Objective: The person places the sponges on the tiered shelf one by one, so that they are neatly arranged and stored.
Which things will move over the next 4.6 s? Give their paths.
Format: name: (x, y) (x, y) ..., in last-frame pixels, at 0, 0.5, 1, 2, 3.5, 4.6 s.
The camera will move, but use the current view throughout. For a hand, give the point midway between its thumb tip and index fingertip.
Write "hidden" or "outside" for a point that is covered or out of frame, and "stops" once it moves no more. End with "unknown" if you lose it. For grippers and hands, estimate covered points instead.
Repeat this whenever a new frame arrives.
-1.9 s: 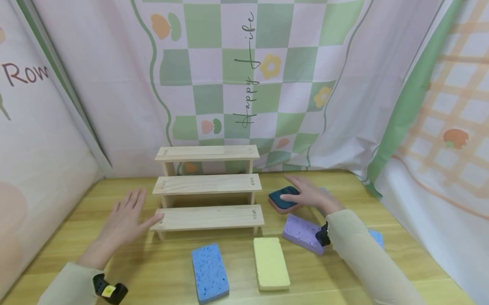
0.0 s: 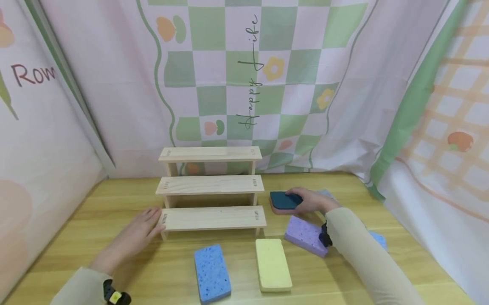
dark teal and pink scouring sponge: (287, 202) (288, 202) (293, 200) (297, 173) (245, 140) (204, 143)
right hand: (298, 203) (300, 203) (306, 199) (311, 174) (259, 141) (219, 144)

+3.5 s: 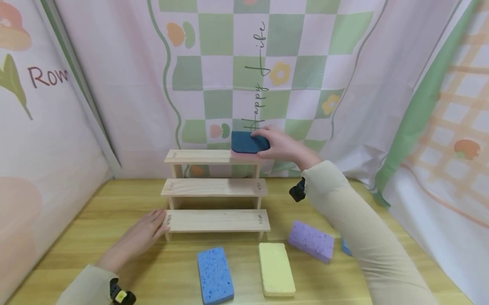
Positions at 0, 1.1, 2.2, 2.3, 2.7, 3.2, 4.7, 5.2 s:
dark teal and pink scouring sponge: (251, 144) (210, 146) (201, 151) stops
right hand: (265, 145) (224, 147) (214, 151) (214, 151) (214, 150) (220, 145) (267, 158) (290, 162)

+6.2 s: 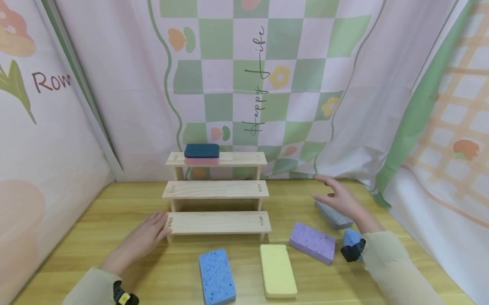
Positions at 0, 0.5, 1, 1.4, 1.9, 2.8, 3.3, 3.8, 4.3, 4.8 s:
gray sponge: (334, 213) (334, 213) (334, 213) (334, 212) (334, 213) (335, 214) (334, 210) (326, 196) (316, 183) (308, 171)
right hand: (325, 186) (335, 197) (340, 206) (342, 213) (342, 216) (345, 216) (345, 211) (338, 198) (331, 185) (324, 176)

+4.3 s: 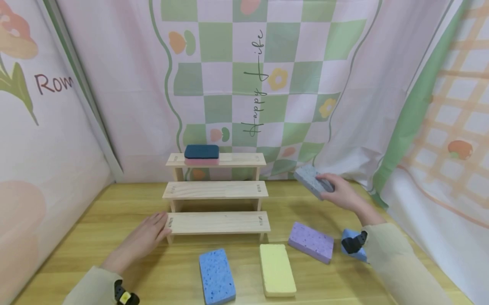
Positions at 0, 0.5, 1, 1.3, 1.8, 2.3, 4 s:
gray sponge: (314, 182) (306, 171) (295, 162) (288, 158) (272, 154) (259, 155) (242, 157)
right hand: (329, 185) (322, 176) (312, 166) (304, 162) (289, 159) (275, 160) (259, 161)

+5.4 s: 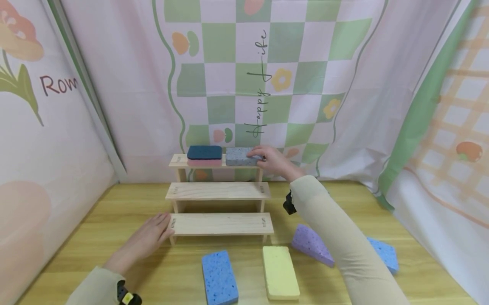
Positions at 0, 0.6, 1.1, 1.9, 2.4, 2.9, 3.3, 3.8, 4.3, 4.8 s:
right hand: (262, 159) (268, 160) (281, 170) (295, 203) (304, 219) (312, 233) (318, 241) (323, 246) (324, 244) (323, 238)

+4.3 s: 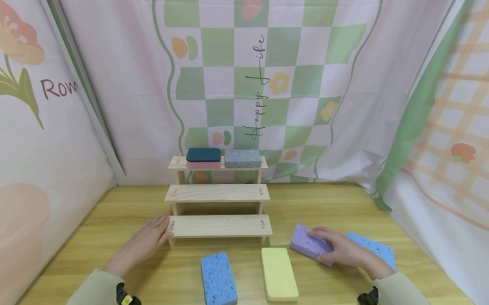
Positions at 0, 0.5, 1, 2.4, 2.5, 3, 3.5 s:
purple sponge: (313, 245) (313, 239) (310, 228) (287, 208) (282, 207) (267, 205) (254, 204)
right hand: (322, 246) (322, 239) (320, 229) (297, 211) (293, 210) (278, 208) (265, 207)

